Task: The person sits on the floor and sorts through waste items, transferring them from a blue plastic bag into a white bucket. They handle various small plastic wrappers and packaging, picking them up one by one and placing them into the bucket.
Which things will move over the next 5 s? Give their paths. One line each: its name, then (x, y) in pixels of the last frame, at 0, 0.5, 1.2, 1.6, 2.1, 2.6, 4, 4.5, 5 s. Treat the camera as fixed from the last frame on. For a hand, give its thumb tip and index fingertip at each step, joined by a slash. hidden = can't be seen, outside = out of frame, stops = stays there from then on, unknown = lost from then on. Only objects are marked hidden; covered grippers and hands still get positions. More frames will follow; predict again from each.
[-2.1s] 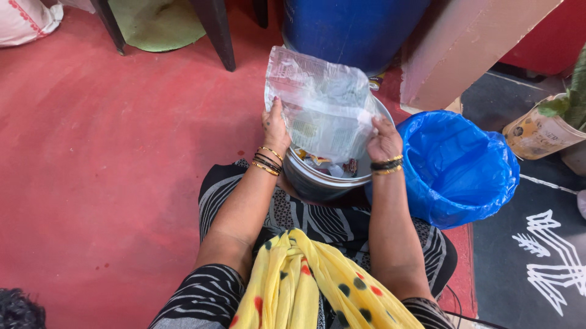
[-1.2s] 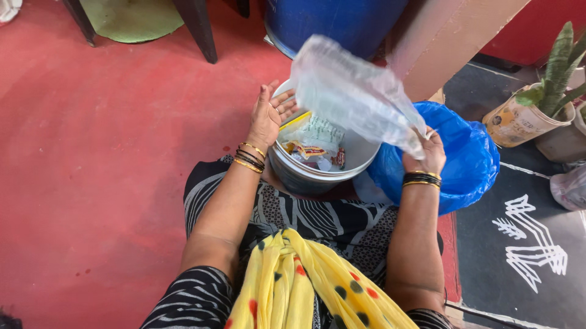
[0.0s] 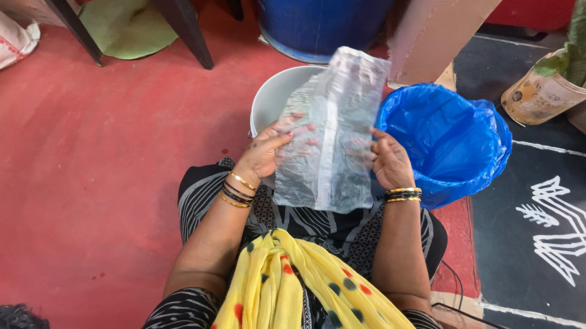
large clear plastic pouch: (331, 135) (327, 172) (438, 136) (410, 150) (419, 175) stops
torn clear wrapper with green print: (310, 128) (310, 128) (310, 128) (310, 128) (310, 128) (317, 115) (321, 161) (313, 163) (394, 123)
left hand: (290, 133)/(302, 113) (280, 129)/(286, 135) (279, 120)/(276, 101) (285, 119)/(277, 106) (286, 124)/(280, 110) (282, 111)/(274, 101) (313, 132)/(319, 130) (315, 138)/(312, 135) (289, 115)/(288, 111)
right hand: (377, 143)/(369, 132) (387, 151)/(379, 147) (486, 154)/(480, 140) (426, 140)/(424, 137) (327, 145)/(334, 137) (340, 117)/(340, 112) (351, 144)/(348, 136) (339, 146)/(343, 138) (430, 127)/(433, 121)

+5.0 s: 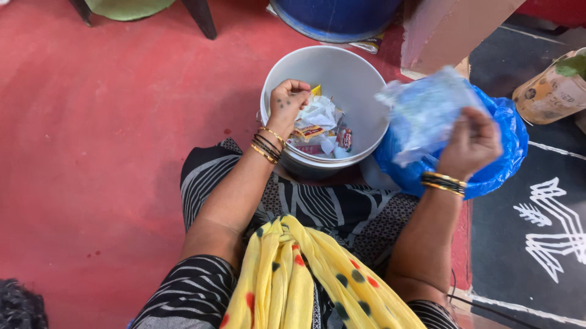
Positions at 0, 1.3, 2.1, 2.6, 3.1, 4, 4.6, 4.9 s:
torn clear wrapper with green print: (427, 111) (425, 141) stops
white wrapper with red-yellow edge: (309, 132) (332, 110) (338, 126) (437, 131) (421, 133) (421, 133) (421, 133) hidden
white and blue printed label: hidden hidden hidden hidden hidden (353, 119) (344, 125) (428, 110)
left hand: (308, 93)/(307, 89) (311, 94)/(303, 84) (327, 110)/(326, 111) (296, 84)/(297, 89) (294, 86)/(296, 90) (326, 109)/(325, 101) (335, 121)/(339, 118) (306, 93)/(311, 92)
right hand: (461, 118)/(466, 112) (346, 110)/(344, 106) (361, 122)/(364, 114) (458, 138)/(465, 128) (313, 135)/(311, 126) (379, 115)/(376, 112) (377, 128)/(377, 123) (456, 128)/(457, 124)

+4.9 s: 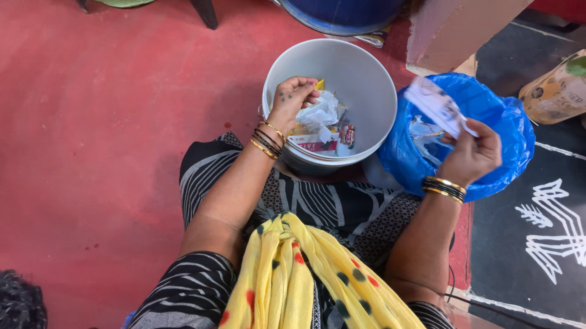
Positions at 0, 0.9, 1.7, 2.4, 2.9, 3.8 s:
white and blue printed label: (438, 107) (433, 141) stops
left hand: (312, 84)/(317, 83) (293, 78)/(296, 78) (293, 76)/(296, 77) (299, 81)/(292, 75) (316, 83)/(313, 77) (357, 93)/(360, 86)
right hand: (466, 127)/(468, 123) (302, 116)/(306, 115) (313, 106)/(313, 103) (320, 92)/(319, 93) (323, 121)/(317, 113) (382, 107)/(381, 96)

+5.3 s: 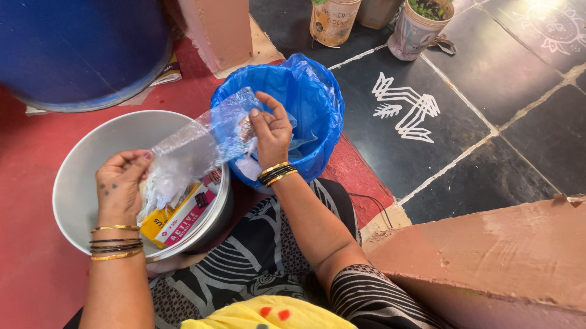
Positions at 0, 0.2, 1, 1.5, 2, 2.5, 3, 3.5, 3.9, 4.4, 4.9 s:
small clear plastic bag: (206, 142) (198, 144) (238, 106) (271, 110) stops
crumpled white paper scrap: hidden hidden (177, 185) (177, 185) (177, 185) (161, 172) (144, 157) (142, 153) (145, 147) (258, 91) (279, 131)
jagged white paper scrap: hidden hidden hidden hidden hidden hidden hidden hidden hidden (153, 189) (141, 182)
left hand: (150, 157)/(146, 153) (170, 163)/(135, 137) (158, 152)/(159, 146) (145, 147)/(145, 143) (110, 159)/(110, 157) (115, 169)/(112, 166) (123, 160)/(104, 156) (127, 161)/(116, 152) (136, 163)/(130, 159) (129, 162)/(125, 161) (122, 165)/(122, 165)
right hand: (254, 112)/(256, 97) (231, 127)/(226, 112) (275, 123)/(281, 80) (311, 111)/(311, 95) (269, 124)/(256, 118) (190, 197)/(179, 198) (154, 153)/(143, 148) (144, 149)/(133, 134) (144, 141)/(142, 138) (262, 86)/(253, 81) (183, 193)/(177, 184)

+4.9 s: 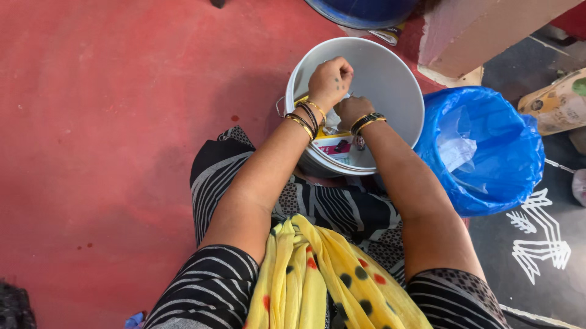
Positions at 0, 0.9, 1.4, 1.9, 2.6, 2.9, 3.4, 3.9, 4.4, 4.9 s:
jagged white paper scrap: (348, 94) (360, 70) (375, 91) (487, 109) (475, 149) (469, 167) stops
white paper strip: (341, 125) (341, 125) (341, 125) (341, 125) (341, 125) (350, 115) (366, 99) (383, 81) (369, 92) (368, 92)
left hand: (350, 72)/(349, 72) (352, 64)/(353, 59) (362, 85)/(360, 84) (358, 91)/(359, 89) (356, 82)/(356, 81) (359, 82)/(359, 82) (357, 83)/(354, 82) (361, 84)/(360, 79) (364, 94)/(367, 83) (361, 89)/(360, 87)
right hand: (343, 126)/(344, 117) (369, 77)/(373, 76) (374, 72)/(379, 70) (496, 107)/(499, 101) (463, 99)/(456, 96) (349, 137)/(339, 137) (350, 97)/(352, 94) (378, 82)/(389, 68) (359, 83)/(361, 75) (385, 76)/(380, 78)

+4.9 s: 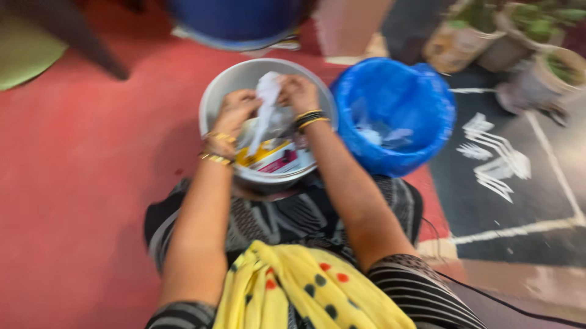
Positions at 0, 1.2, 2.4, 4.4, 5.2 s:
white paper strip: (266, 102) (257, 101) (273, 99) (378, 126) (378, 126)
thin clear plastic strip: hidden hidden hidden (250, 55) (296, 87)
left hand: (261, 102)/(261, 100) (253, 96)/(250, 91) (255, 99)/(254, 85) (259, 103)/(260, 101) (258, 102)/(257, 100)
right hand: (281, 80)/(279, 83) (263, 97)/(266, 96) (277, 94)/(274, 82) (289, 81)/(312, 62) (289, 92)/(286, 103)

